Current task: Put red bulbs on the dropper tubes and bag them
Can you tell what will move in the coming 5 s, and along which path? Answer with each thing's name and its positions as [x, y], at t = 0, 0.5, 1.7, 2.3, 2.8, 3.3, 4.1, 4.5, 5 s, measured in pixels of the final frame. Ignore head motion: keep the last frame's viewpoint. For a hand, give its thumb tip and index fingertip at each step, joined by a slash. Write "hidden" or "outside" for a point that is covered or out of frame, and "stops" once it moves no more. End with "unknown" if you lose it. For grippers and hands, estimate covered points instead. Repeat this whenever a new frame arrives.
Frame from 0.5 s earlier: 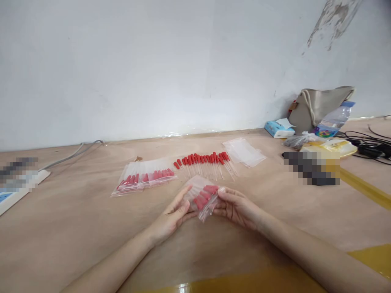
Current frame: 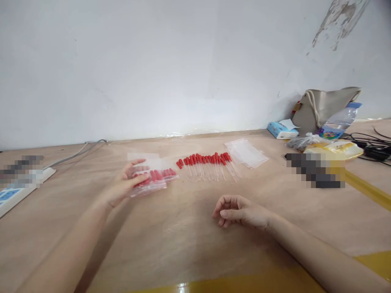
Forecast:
clear zip bag filled with red droppers: [148, 178] [137, 177] stops
clear zip bag with red seal line: hidden hidden [202, 192] [195, 210] [196, 205] [196, 205] [197, 204] [197, 204] [200, 203]
dropper with red bulb: [232, 164] [232, 164] [232, 164] [231, 163] [230, 164] [235, 170] [212, 198] [203, 205] [203, 205]
left hand: [151, 175]/[148, 163] [138, 167]/[134, 158] [174, 199]/[180, 185] [184, 218]/[191, 210] [189, 227]/[199, 210] [190, 229]/[199, 209] [186, 216]/[190, 195] [187, 216]/[191, 196] [182, 214]/[190, 204]
right hand: [222, 215]/[220, 212] [224, 196]/[224, 198] [207, 194]/[208, 192] [228, 167]/[231, 170] [227, 164]/[228, 164] [231, 167]/[237, 157] [222, 197]/[220, 194] [214, 207]/[209, 204] [218, 201]/[210, 202]

